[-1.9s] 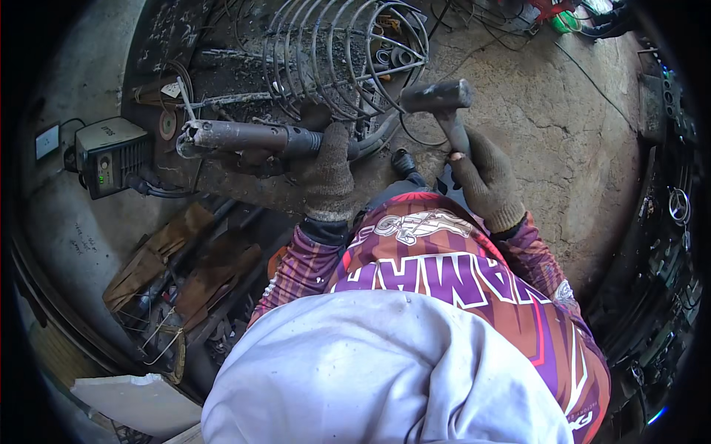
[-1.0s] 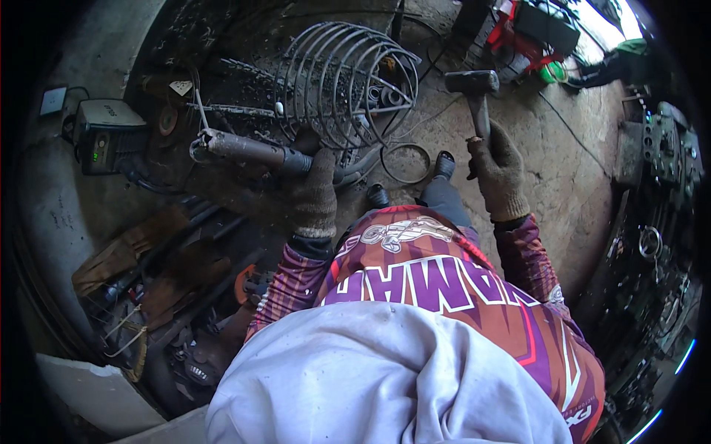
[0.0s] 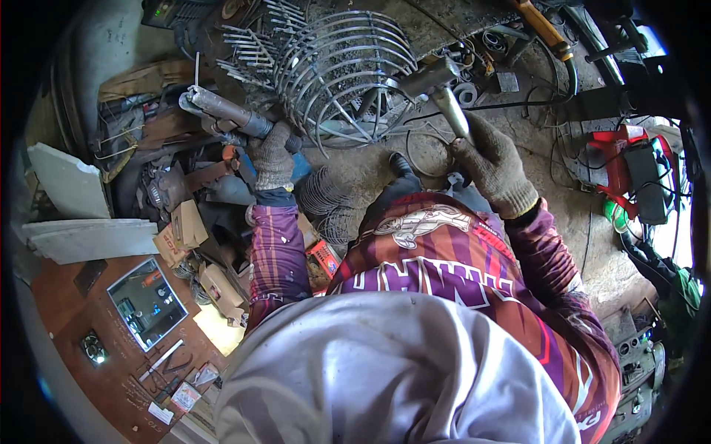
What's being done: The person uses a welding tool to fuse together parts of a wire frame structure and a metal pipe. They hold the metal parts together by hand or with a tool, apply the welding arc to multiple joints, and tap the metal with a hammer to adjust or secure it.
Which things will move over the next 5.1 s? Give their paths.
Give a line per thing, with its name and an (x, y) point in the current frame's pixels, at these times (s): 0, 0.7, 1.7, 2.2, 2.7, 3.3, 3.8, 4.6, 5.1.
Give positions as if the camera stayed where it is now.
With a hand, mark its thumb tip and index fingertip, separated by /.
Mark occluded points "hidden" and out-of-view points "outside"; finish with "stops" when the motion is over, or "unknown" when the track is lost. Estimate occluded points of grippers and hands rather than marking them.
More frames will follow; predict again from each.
metal hammer: (442, 98) (450, 83) (427, 89) (422, 15) hidden hidden hidden (375, 11) (375, 11)
left hand: (285, 124)/(277, 116) (288, 126)/(284, 117) (286, 117)/(279, 113) (286, 112)/(278, 109) (282, 109)/(268, 104) (284, 111)/(270, 102) (281, 110)/(273, 102) (278, 111)/(268, 103) (283, 107)/(254, 99)
right hand: (454, 145)/(455, 114) (469, 131)/(463, 112) (456, 128)/(451, 107) (447, 54)/(447, 19) outside outside outside (407, 7)/(411, 3) (463, 13)/(464, 11)

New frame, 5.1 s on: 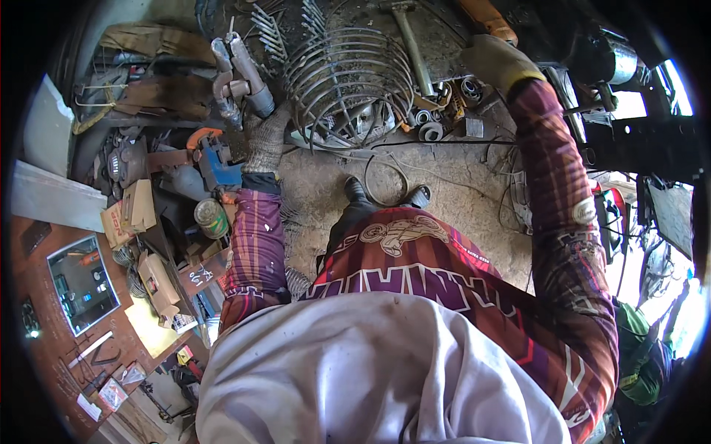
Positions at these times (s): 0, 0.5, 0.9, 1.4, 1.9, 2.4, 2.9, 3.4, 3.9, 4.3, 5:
welding electrode holder: (244, 78) (233, 85) (236, 84) (429, 136) (493, 155) (500, 144) (465, 155) (475, 52) (454, 94) (453, 95) (454, 39)
thin metal rod: hidden (437, 92) (420, 124) (442, 117) (468, 108) (447, 79) (388, 153) (383, 144) (354, 135) (362, 124) (371, 108)
left hand: (292, 99)/(263, 84) (278, 107)/(260, 93) (280, 107)/(264, 92) (414, 175)/(417, 152) (480, 203)/(478, 184) (430, 179)/(439, 164) (360, 129)/(384, 122) (396, 183)/(393, 171) (352, 191)/(345, 155) (363, 167)/(355, 137) (363, 162)/(361, 121)
right hand: (475, 63)/(475, 62) (452, 138)/(447, 122) (416, 170)/(411, 150) (396, 208)/(409, 143) (481, 216)/(464, 167) (495, 187)/(474, 147) (468, 196)/(442, 159) (478, 114)/(467, 95) (456, 142)/(442, 120) (445, 140)/(431, 120) (447, 76)/(436, 65)

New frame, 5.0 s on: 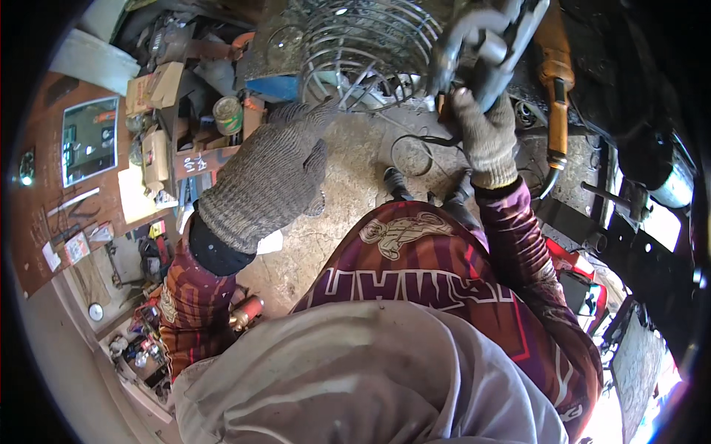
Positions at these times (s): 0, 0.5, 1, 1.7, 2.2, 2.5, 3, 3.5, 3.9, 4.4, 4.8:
metal hammer: (449, 38) (449, 38) (449, 38) (450, 19) (451, 11) (459, 20) (443, 94) (439, 96) (435, 99) (436, 96) (423, 105)
welding electrode holder: (489, 53) (449, 44) (262, 71) (260, 84) (267, 77) (268, 77) (259, 89) (259, 88) (262, 89) stops
thin metal rod: (349, 93) (358, 93) (355, 93) (350, 93) (347, 97) (346, 95) (345, 98) (343, 100) stops
left hand: (315, 145)/(334, 102) (324, 146)/(335, 111) (338, 156)/(318, 141) (336, 149)/(325, 142) (344, 148)/(333, 135) (341, 151)/(333, 140) (339, 157)/(328, 141) (340, 161)/(330, 144) (339, 160)/(328, 140) stops
right hand: (455, 89)/(456, 72) (423, 107)/(436, 61) (331, 154)/(321, 85) (441, 38)/(469, 28) (439, 36)/(454, 35) (462, 33)/(453, 41) (457, 168)/(457, 130) (448, 169)/(452, 131) (451, 170)/(454, 133) (447, 170)/(449, 135) (444, 175)/(443, 139)

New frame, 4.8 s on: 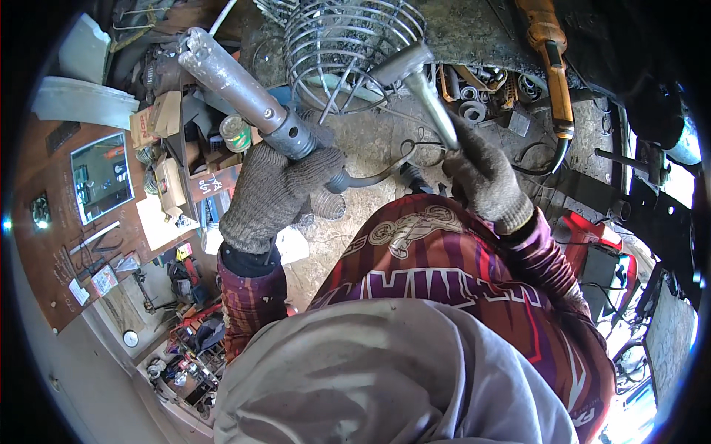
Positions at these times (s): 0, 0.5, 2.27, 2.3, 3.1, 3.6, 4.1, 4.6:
metal hammer: (420, 89) (442, 77) (464, 57) stops
welding electrode holder: (253, 102) (256, 102) (336, 51) (347, 42) (463, 134) (453, 132) (449, 132) (446, 129)
thin metal rod: (332, 100) (330, 101) (320, 134) (320, 134) (336, 92) stops
left hand: (339, 157)/(326, 134) (338, 159)/(326, 138) (346, 150)/(337, 118) (346, 148)/(337, 117) (330, 146)/(329, 117) stops
right hand: (453, 157)/(447, 121) (463, 150)/(462, 117) (357, 125)/(368, 59) (366, 115)/(380, 50) (473, 180)/(472, 129) (461, 174)/(460, 137) (445, 182)/(454, 141) (439, 189)/(450, 145)

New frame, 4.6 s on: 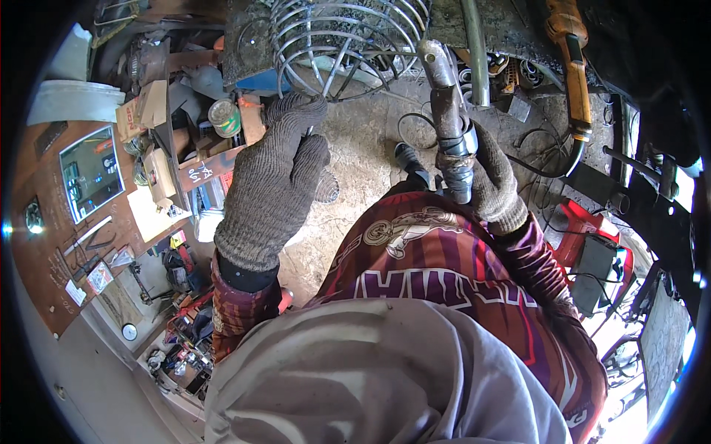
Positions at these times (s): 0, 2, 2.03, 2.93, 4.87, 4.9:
welding electrode holder: (450, 120) (450, 122) (451, 122) (447, 123) (464, 127) (462, 131)
right hand: (442, 185)/(454, 138) (444, 178)/(457, 134) (442, 180)/(455, 137) (462, 159)/(454, 122) (458, 178)/(467, 142) (457, 179)/(469, 141)

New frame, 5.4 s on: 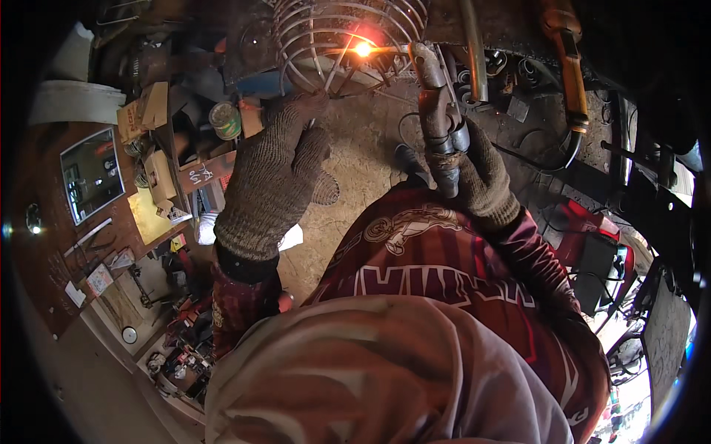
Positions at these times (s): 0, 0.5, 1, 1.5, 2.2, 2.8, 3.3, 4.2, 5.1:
welding electrode holder: (439, 118) (443, 128) (462, 108) (469, 106) (369, 108) (243, 221) (254, 211) (262, 201) (246, 162)
thin metal rod: (332, 75) (333, 76) (334, 76) (335, 76) (337, 90) (339, 98) (310, 134) (318, 118) (382, 50)
wire frame cage: (350, 39) (350, 39) (350, 39) (350, 39) (351, 25) (350, 32) (342, 34) (336, 35) (334, 34)
left hand: (320, 135)/(324, 105) (312, 148)/(315, 120) (318, 128)/(324, 93) (324, 135)/(324, 103) (345, 198)/(348, 174) (335, 199)/(335, 168) (336, 206)/(328, 178) (353, 201)/(345, 188) (328, 193)/(316, 160)
right hand: (439, 180)/(448, 137) (448, 148)/(448, 117) (469, 150)/(459, 118) (457, 163)/(465, 130) (405, 181)/(407, 92) (306, 235)/(288, 181) (466, 45)/(497, 16) (368, 153)/(375, 128) (371, 95)/(359, 85)

